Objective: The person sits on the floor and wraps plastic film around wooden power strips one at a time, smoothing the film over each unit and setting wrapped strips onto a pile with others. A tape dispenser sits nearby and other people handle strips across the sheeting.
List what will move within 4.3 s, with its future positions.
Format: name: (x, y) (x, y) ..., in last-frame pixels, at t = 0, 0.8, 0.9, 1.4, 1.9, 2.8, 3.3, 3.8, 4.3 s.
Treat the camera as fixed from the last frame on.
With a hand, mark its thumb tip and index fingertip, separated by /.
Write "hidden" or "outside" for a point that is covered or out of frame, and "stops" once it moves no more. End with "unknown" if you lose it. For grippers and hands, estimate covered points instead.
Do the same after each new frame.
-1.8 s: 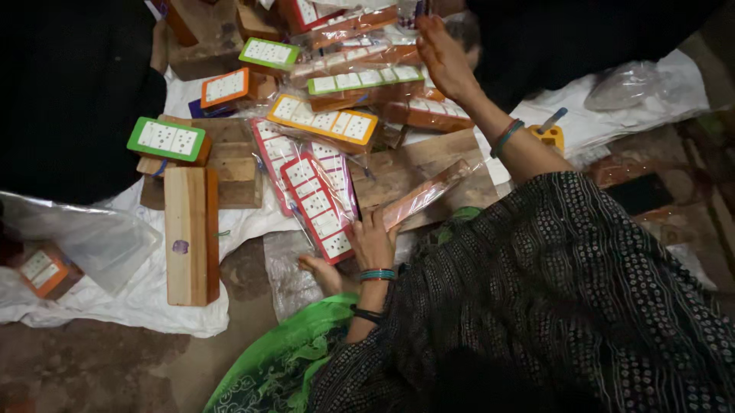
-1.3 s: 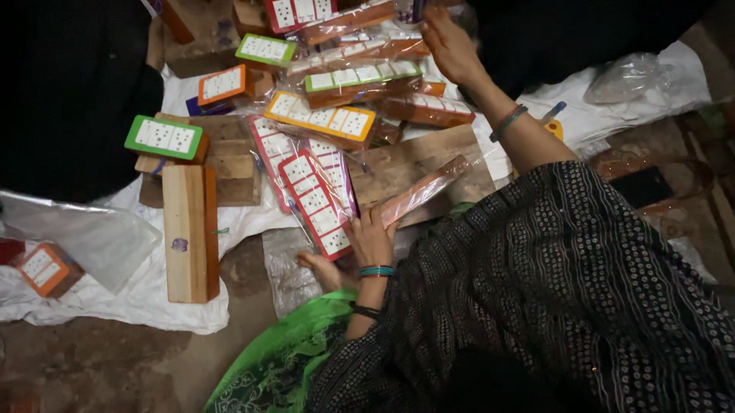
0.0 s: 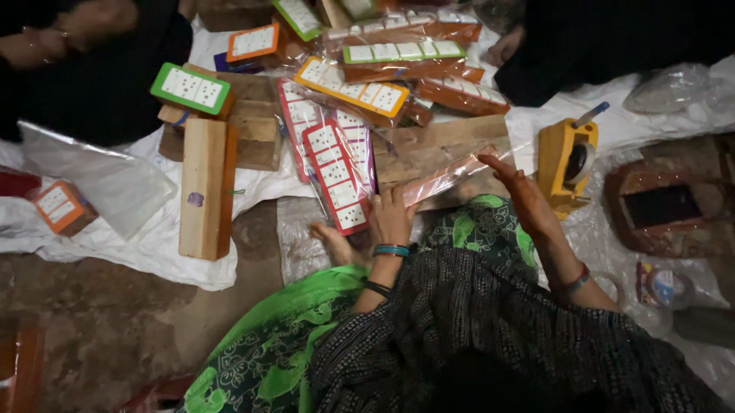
left hand: (417, 206)/(399, 185) (370, 232)/(352, 210) (363, 237)/(345, 214) (352, 227)/(332, 208) (356, 227)/(334, 209) (350, 217)/(337, 201) (340, 201)/(319, 182) (303, 151)/(256, 125) (238, 211)/(200, 192)
right hand: (521, 174)/(483, 158) (461, 216)/(442, 223) (463, 220)/(442, 226) (463, 208)/(439, 219) (437, 202)/(431, 179) (450, 181)/(433, 141) (512, 165)/(527, 130) (427, 73)/(417, 55) outside

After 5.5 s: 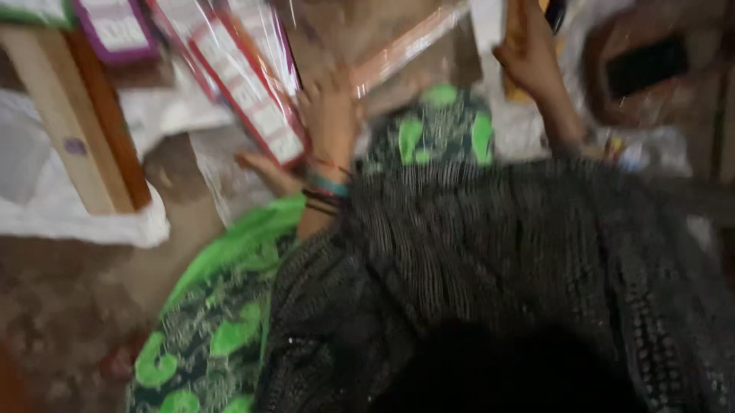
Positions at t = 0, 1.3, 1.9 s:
orange power strip in clear plastic film: (396, 55) (375, 55) (365, 74)
left hand: (362, 105)/(341, 60) (397, 58)/(390, 20) (405, 69)/(400, 18)

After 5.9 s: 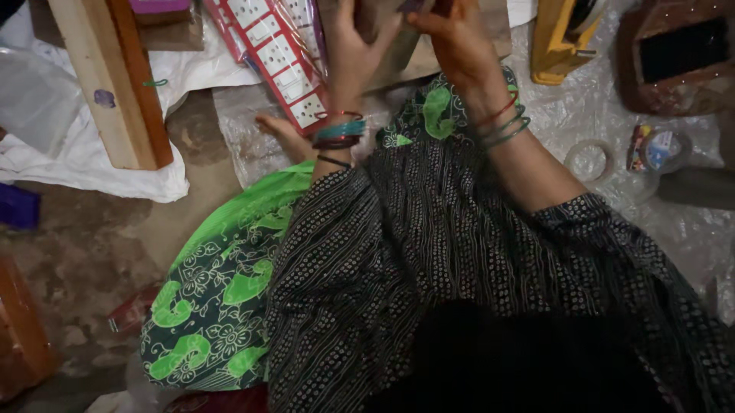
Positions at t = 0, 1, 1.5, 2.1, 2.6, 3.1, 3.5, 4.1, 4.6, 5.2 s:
orange power strip in clear plastic film: (400, 34) hidden hidden hidden outside outside outside (403, 11) outside outside

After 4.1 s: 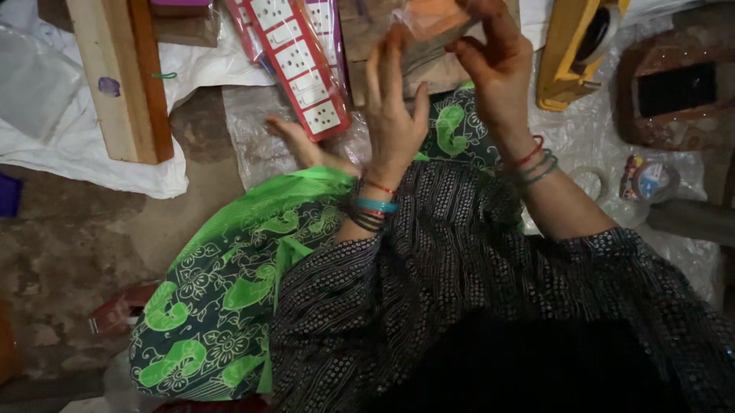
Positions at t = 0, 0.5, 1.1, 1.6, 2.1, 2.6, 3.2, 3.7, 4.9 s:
orange power strip in clear plastic film: (430, 29) (458, 3) (434, 12) (419, 25) (436, 7) (428, 20) (429, 19) (428, 11) outside
left hand: (420, 83)/(388, 41) (483, 27)/(467, 9) (460, 50)/(444, 35) (410, 73)/(381, 27) (443, 30)/(441, 11) outside (431, 32)/(421, 5) (425, 39)/(425, 15) (452, 40)/outside
right hand: (457, 46)/(467, 8) (467, 50)/outside (448, 53)/(456, 4) (445, 45)/(438, 7) (458, 32)/(457, 13) outside (446, 11)/(444, 5) (470, 58)/(456, 28) (587, 77)/(586, 78)

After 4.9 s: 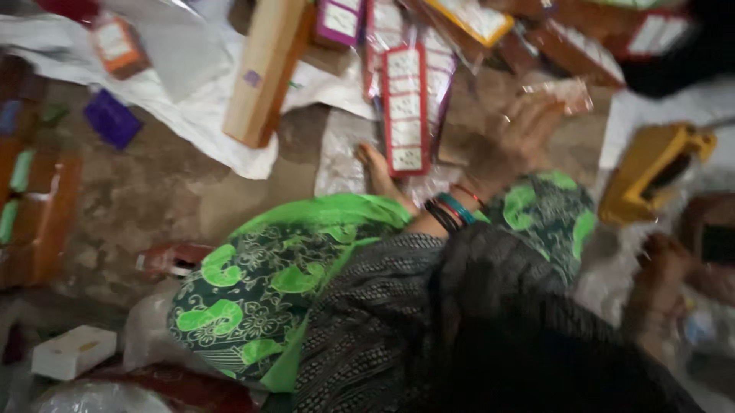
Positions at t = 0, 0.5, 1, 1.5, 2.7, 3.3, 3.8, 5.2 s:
orange power strip in clear plastic film: (554, 101) (540, 118) (548, 126) (551, 116) (538, 127) (538, 125) (557, 109) (526, 135)
left hand: (545, 141)/(559, 107) (523, 142)/(530, 121) (527, 138)/(549, 114) (530, 142)/(546, 103) (535, 140)/(514, 107) (530, 130)/(501, 95) (546, 134)/(557, 110) (471, 173)/(464, 132)
right hand: (654, 214)/(653, 215) (630, 158)/(629, 154) (555, 135)/(569, 137) (527, 157)/(538, 150) (657, 231)/(654, 235) (640, 152)/(638, 155) (567, 130)/(587, 105) (461, 211)/(460, 206)

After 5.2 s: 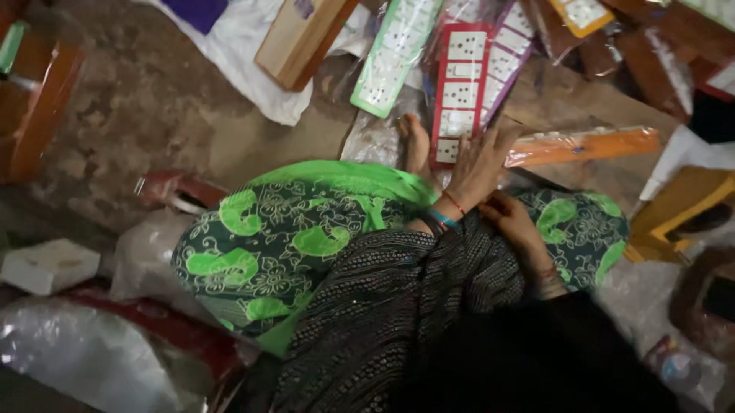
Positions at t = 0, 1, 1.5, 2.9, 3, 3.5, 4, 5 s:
long orange power strip with bare wooden back: (305, 25) (315, 26) (357, 38) (532, 153) (527, 153) (481, 155) (446, 138) (433, 114)
long red power strip in clear plastic film: (461, 96) (448, 117) (446, 115) (451, 106) (451, 106) (451, 106) hidden hidden
left hand: (506, 170)/(513, 126) (330, 60)/outside (351, 56)/(356, 28) (462, 145)/(466, 125) (446, 136)/(455, 129) (403, 140)/(435, 123) (408, 182)/(436, 173) (432, 171)/(394, 112)
right hand: (479, 206)/(478, 201) (449, 207)/(450, 210) (444, 201)/(444, 202) (533, 183)/(551, 135) (533, 192)/(540, 144) (500, 176)/(501, 130) (469, 141)/(465, 109) (421, 203)/(443, 143)

